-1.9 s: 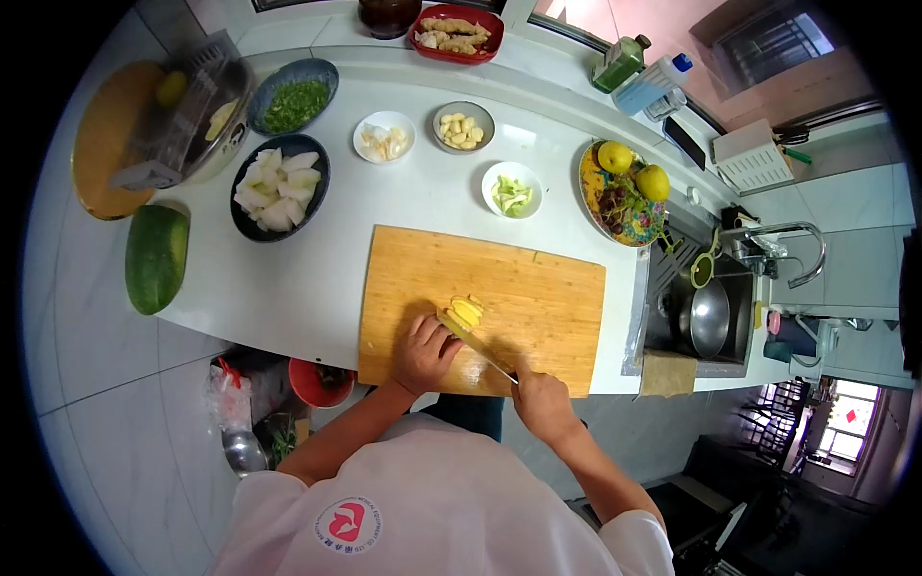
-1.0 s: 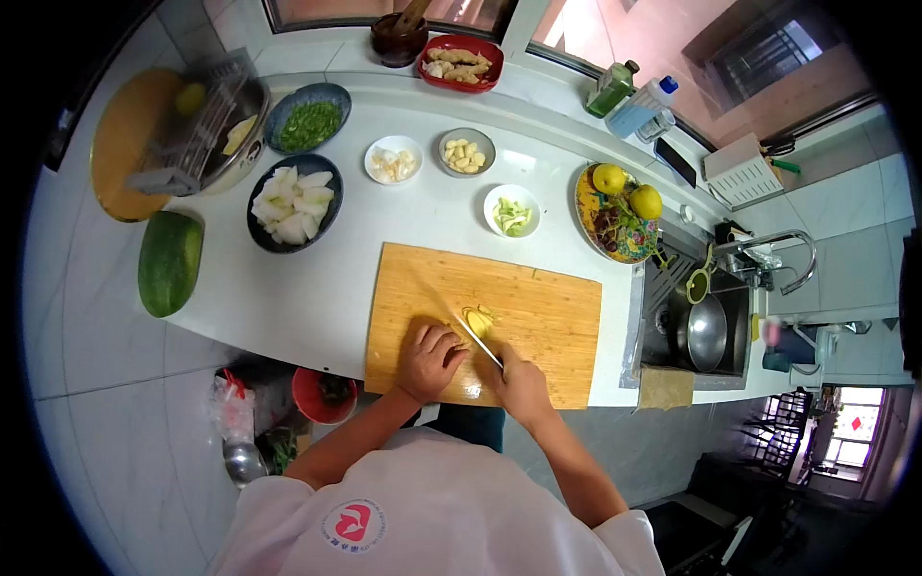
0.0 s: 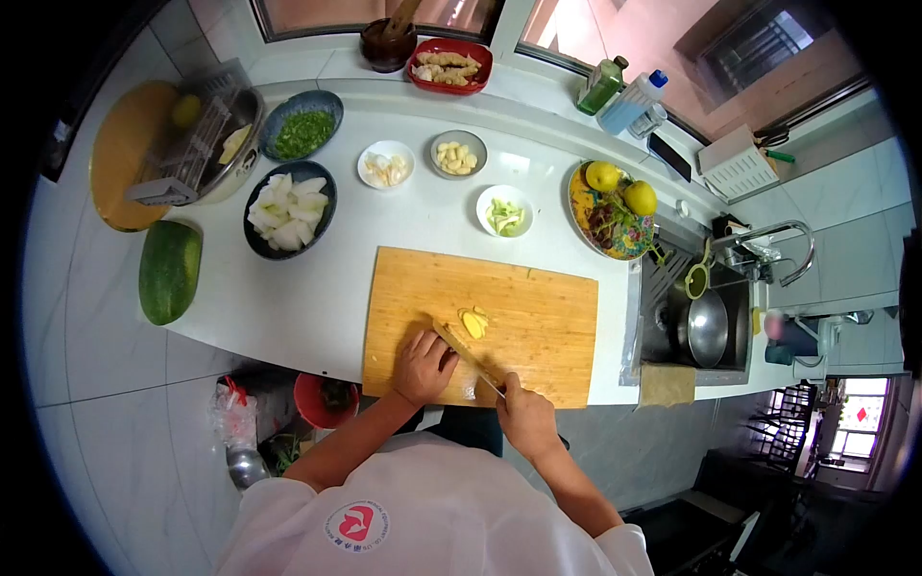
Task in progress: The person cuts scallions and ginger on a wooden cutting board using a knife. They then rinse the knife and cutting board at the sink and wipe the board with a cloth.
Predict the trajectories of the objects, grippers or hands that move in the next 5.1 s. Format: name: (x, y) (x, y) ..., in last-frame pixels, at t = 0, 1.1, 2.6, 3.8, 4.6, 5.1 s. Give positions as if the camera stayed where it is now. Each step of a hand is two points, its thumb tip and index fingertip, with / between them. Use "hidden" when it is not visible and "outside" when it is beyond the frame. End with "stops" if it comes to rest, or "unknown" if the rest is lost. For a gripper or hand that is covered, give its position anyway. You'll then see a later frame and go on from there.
kitchen cleaver with black handle: (473, 361) (463, 322) (502, 344) (517, 354) stops
chunk of ginger root: (448, 356) (456, 346) (425, 296) (431, 73) stops
left hand: (453, 357)/(451, 335) (458, 354)/(451, 342) (425, 307)/(421, 289) (473, 355)/(475, 342) (472, 329)/(483, 315) (470, 328)/(481, 314)
right hand: (501, 398)/(509, 388) (472, 358)/(481, 346) (520, 377)/(524, 358) (535, 393)/(537, 379) (530, 391)/(536, 385) (529, 385)/(533, 380)

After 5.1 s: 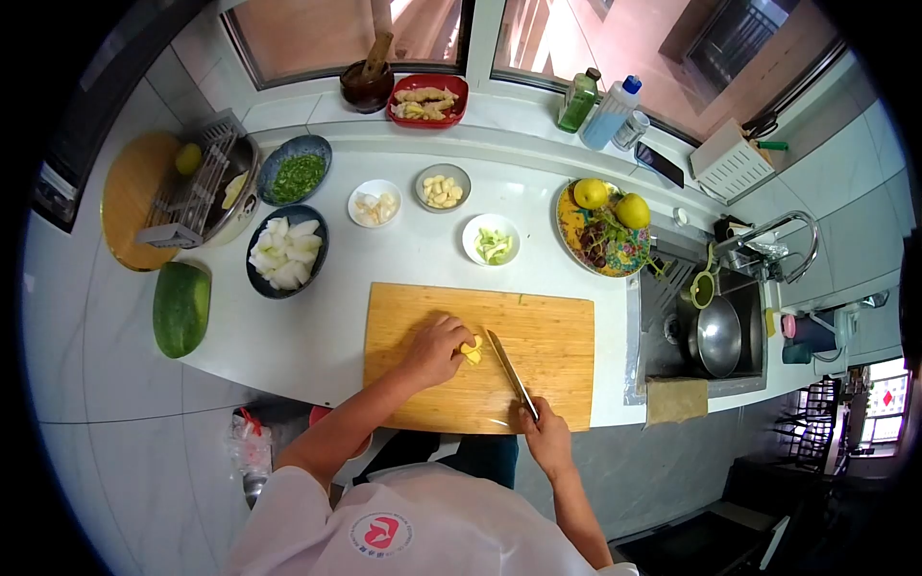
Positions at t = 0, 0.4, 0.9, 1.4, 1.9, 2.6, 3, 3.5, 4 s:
kitchen cleaver with black handle: (511, 373) (511, 369) (509, 374) (505, 373) (494, 355) (504, 352) (501, 350) (493, 377) (482, 373)
pile of cut yellow ginger: (471, 350) (470, 351) (466, 356) (466, 357) (461, 351) (465, 360) (458, 354) stops
left hand: (461, 357)/(471, 343) (449, 354)/(458, 352) (453, 364)/(463, 357) (459, 370)/(463, 358) (463, 371)/(464, 358) (473, 341)/(472, 334) (449, 362)/(448, 359) (448, 369)/(450, 361) (449, 372)/(455, 365)
right hand: (523, 410)/(529, 405) (523, 409)/(530, 403) (528, 407)/(534, 398) (528, 406)/(533, 392) (513, 382)/(522, 377) (517, 382)/(523, 379) (516, 383)/(523, 379) (510, 397)/(517, 384) (503, 397)/(510, 385)

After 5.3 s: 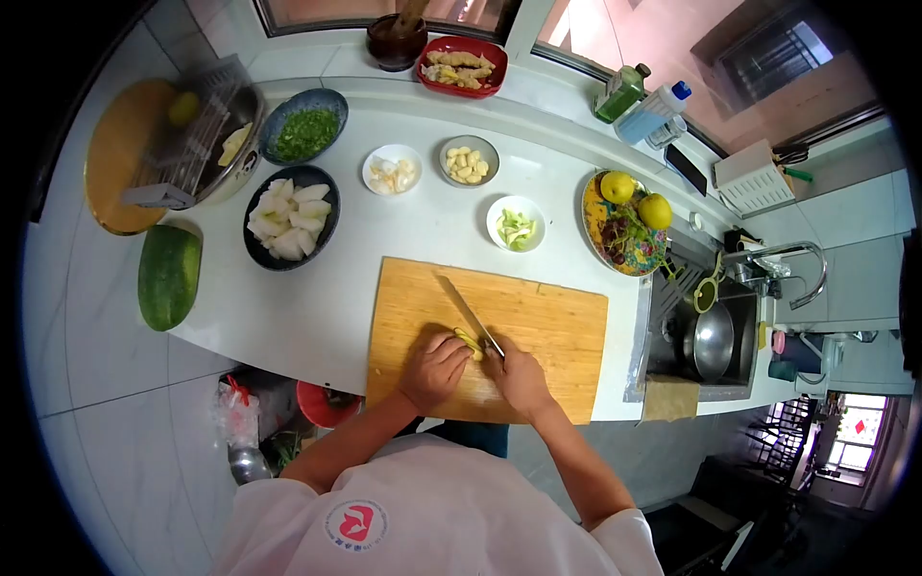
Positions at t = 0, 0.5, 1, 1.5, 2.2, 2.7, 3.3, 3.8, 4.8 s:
kitchen cleaver with black handle: (471, 315) (469, 344) (474, 349) (459, 339) (478, 363) (468, 320) (457, 339) (464, 327) (487, 362)
right hand: (489, 357)/(499, 340) (503, 384)/(507, 367) (502, 386)/(512, 381) (488, 374)/(491, 354) (505, 398)/(515, 394) (487, 368)/(492, 359) (482, 376)/(491, 367) (482, 365)/(492, 357) (506, 398)/(515, 394)

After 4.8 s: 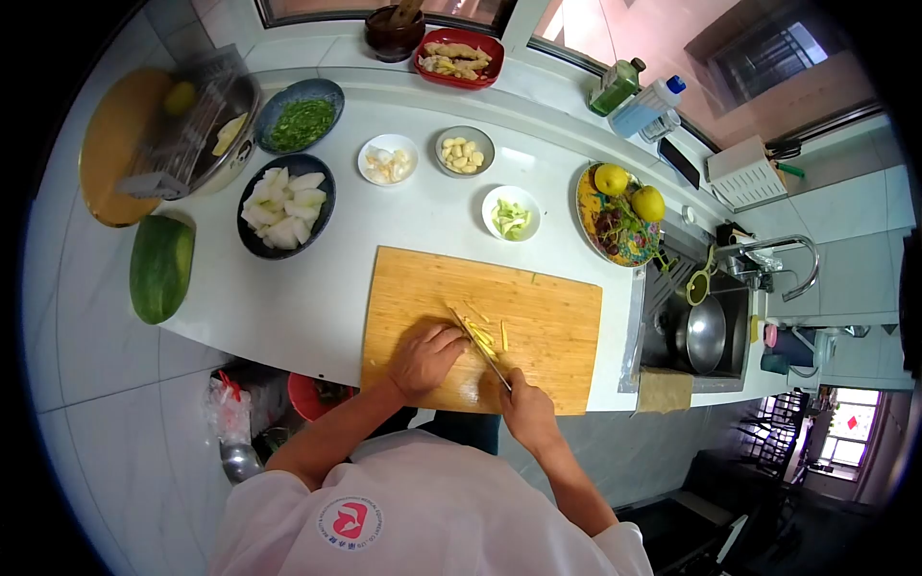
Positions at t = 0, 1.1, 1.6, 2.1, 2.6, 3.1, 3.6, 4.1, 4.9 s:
kitchen cleaver with black handle: (483, 351) (495, 330) (486, 354) (477, 354) (465, 337) (450, 314) (474, 343) (448, 310) (475, 351)
pile of cut yellow ginger: (480, 337) (496, 339) stops
left hand: (456, 355)/(463, 344) (461, 350)/(466, 340) (458, 354)/(460, 347) (453, 353)/(463, 341) (454, 354)/(464, 342) (455, 352)/(462, 343) (453, 348)/(461, 341) (452, 350)/(462, 342) (439, 347)/(440, 342)
right hand: (502, 387)/(511, 384) (509, 370)/(519, 365) (509, 391)/(519, 385) (510, 396)/(520, 384) (498, 380)/(499, 361) (471, 355)/(478, 331) (499, 382)/(504, 363) (469, 353)/(475, 332) (496, 387)/(507, 380)

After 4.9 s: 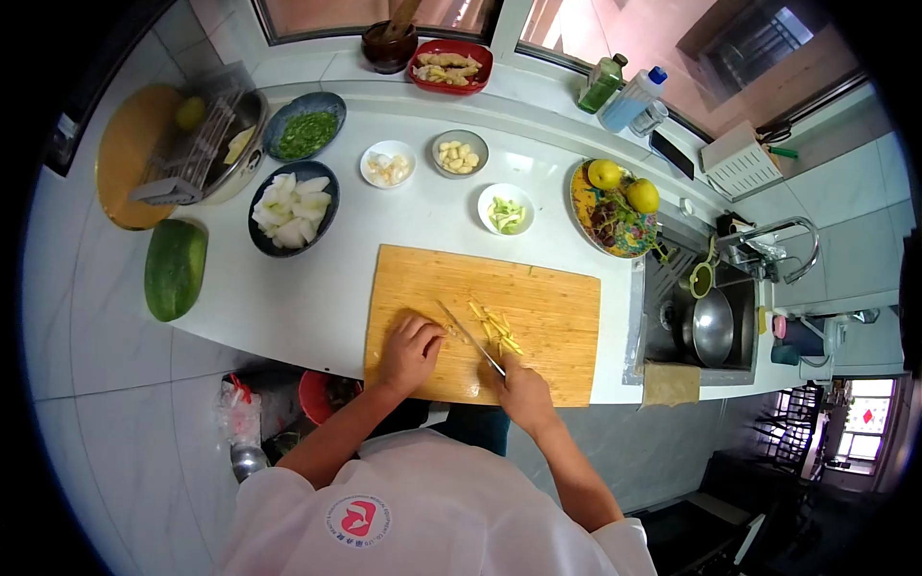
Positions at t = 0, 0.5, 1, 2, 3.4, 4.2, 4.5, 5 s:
kitchen cleaver with black handle: (474, 341) (463, 340) (453, 314) (564, 362) (511, 360) (520, 354) (502, 350) (508, 343)
pile of cut yellow ginger: (496, 330) (496, 330) (496, 330) (513, 350) (473, 328) stops
left hand: (438, 337)/(439, 332) (448, 341)/(446, 335) (448, 340)/(448, 335) (520, 361)/(524, 343) (478, 344)/(474, 308) (477, 342)/(474, 307) (483, 345)/(474, 313) (468, 343)/(466, 321)
right hand: (495, 377)/(506, 370) (491, 374)/(498, 368) (468, 349)/(473, 337) (561, 405)/(578, 397) (522, 395)/(532, 391) (530, 392)/(538, 393) (515, 385)/(524, 384) (520, 380)/(528, 379)

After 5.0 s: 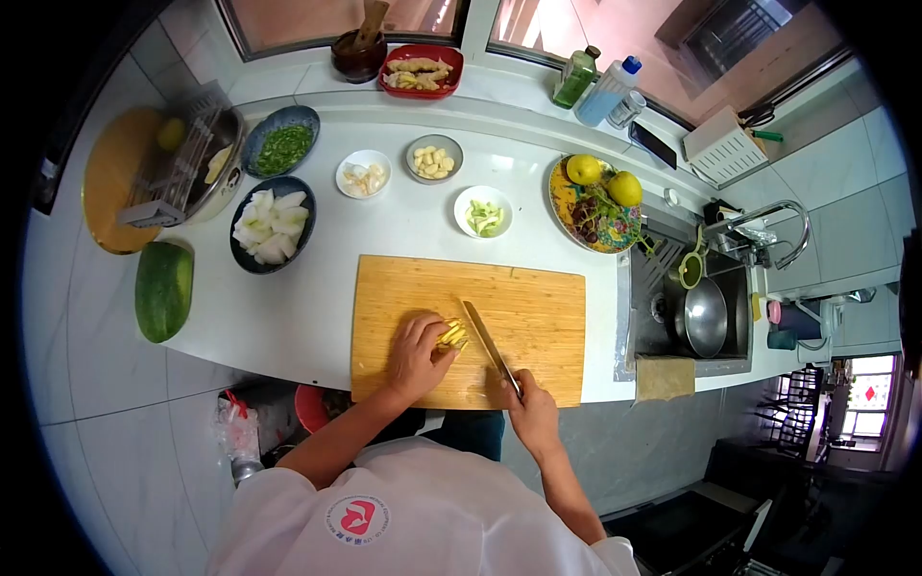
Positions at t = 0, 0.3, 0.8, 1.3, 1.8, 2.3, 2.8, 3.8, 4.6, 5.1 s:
kitchen cleaver with black handle: (491, 347) (482, 345) (464, 347) (431, 310) (468, 347) (449, 350) (471, 322) (507, 363) (468, 325) (513, 229)
pile of cut yellow ginger: (452, 336) (452, 338) (454, 335) (448, 323) (446, 337) (451, 333) (448, 336) (448, 336) (452, 307) (486, 211)
left hand: (452, 349)/(447, 327) (452, 352)/(445, 336) (450, 349)/(446, 342) (443, 346)/(446, 339) (419, 351)/(416, 348) (434, 351)/(435, 348) (430, 362)/(428, 350) (435, 339)/(424, 309) (464, 309)/(453, 282) (503, 201)/(498, 193)
right hand: (505, 383)/(514, 383) (499, 380)/(506, 376) (490, 381)/(499, 380) (454, 346)/(461, 342) (485, 378)/(494, 375) (476, 384)/(482, 375) (473, 363)/(477, 353) (509, 387)/(498, 403) (460, 364)/(451, 374) (504, 256)/(498, 275)

